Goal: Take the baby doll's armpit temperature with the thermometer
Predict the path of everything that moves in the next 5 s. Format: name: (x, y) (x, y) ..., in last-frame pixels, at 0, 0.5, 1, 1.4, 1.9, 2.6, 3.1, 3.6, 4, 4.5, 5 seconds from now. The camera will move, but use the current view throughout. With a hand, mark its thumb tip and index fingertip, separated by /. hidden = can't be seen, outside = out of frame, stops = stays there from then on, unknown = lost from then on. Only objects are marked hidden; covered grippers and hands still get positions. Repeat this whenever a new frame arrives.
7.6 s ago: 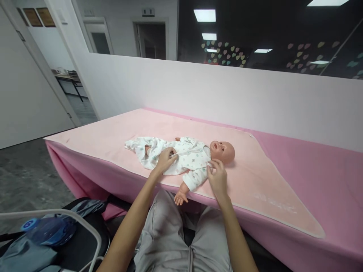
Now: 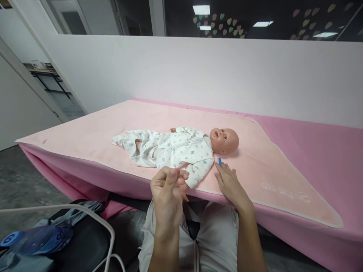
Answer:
left hand: (175, 168)/(179, 178) (205, 139)/(206, 139) (200, 142)/(202, 140) (201, 140)/(200, 132) (199, 138)/(199, 133) (199, 138)/(199, 133) (186, 140)/(191, 141) (187, 145)/(189, 144) (186, 142)/(187, 139) (188, 146)/(187, 141) (185, 149)/(185, 146)
right hand: (217, 173)/(215, 163) (216, 164)/(212, 155) (203, 139)/(197, 135) (201, 143)/(197, 133) (200, 143)/(194, 135) (200, 140)/(198, 134) (203, 141)/(198, 137) (185, 147)/(184, 141) unknown

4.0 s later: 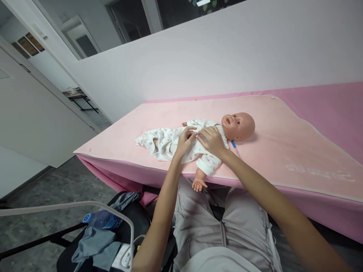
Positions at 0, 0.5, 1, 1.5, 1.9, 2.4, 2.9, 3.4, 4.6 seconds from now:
left hand: (197, 133)/(197, 130) (200, 136)/(198, 132) (198, 140)/(196, 137) (185, 143)/(187, 142) (184, 140)/(188, 136) (187, 143)/(187, 140) (188, 147)/(187, 137) (211, 128)/(214, 125) (198, 118)/(202, 119)

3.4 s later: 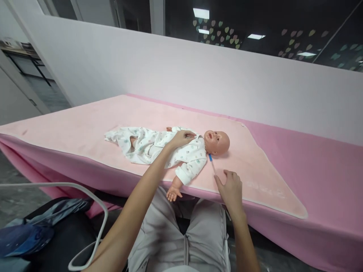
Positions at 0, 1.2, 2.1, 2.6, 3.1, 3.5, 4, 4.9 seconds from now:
left hand: (195, 139)/(197, 137) (185, 128)/(188, 129) (176, 123)/(173, 119) (185, 128)/(178, 133) stops
right hand: (218, 172)/(223, 168) (199, 134)/(197, 136) (191, 137)/(190, 133) (194, 138)/(191, 138) (219, 131)/(215, 131) (226, 131)/(216, 134) stops

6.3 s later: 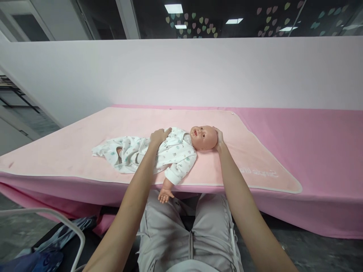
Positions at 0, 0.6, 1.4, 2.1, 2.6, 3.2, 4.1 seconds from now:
thermometer with blue cap: hidden hidden hidden hidden (174, 127) (204, 148) (210, 160)
left hand: (171, 129)/(166, 133) (181, 141)/(182, 136) (171, 129)/(172, 135) (171, 130)/(173, 131) (162, 128)/(163, 125) (179, 139)/(182, 136) (177, 135)/(179, 133)
right hand: (213, 126)/(202, 129) (229, 124)/(227, 122) (181, 136)/(176, 136) (185, 126)/(182, 125) (187, 127)/(185, 125) (219, 149)/(215, 145) (182, 141)/(178, 136)

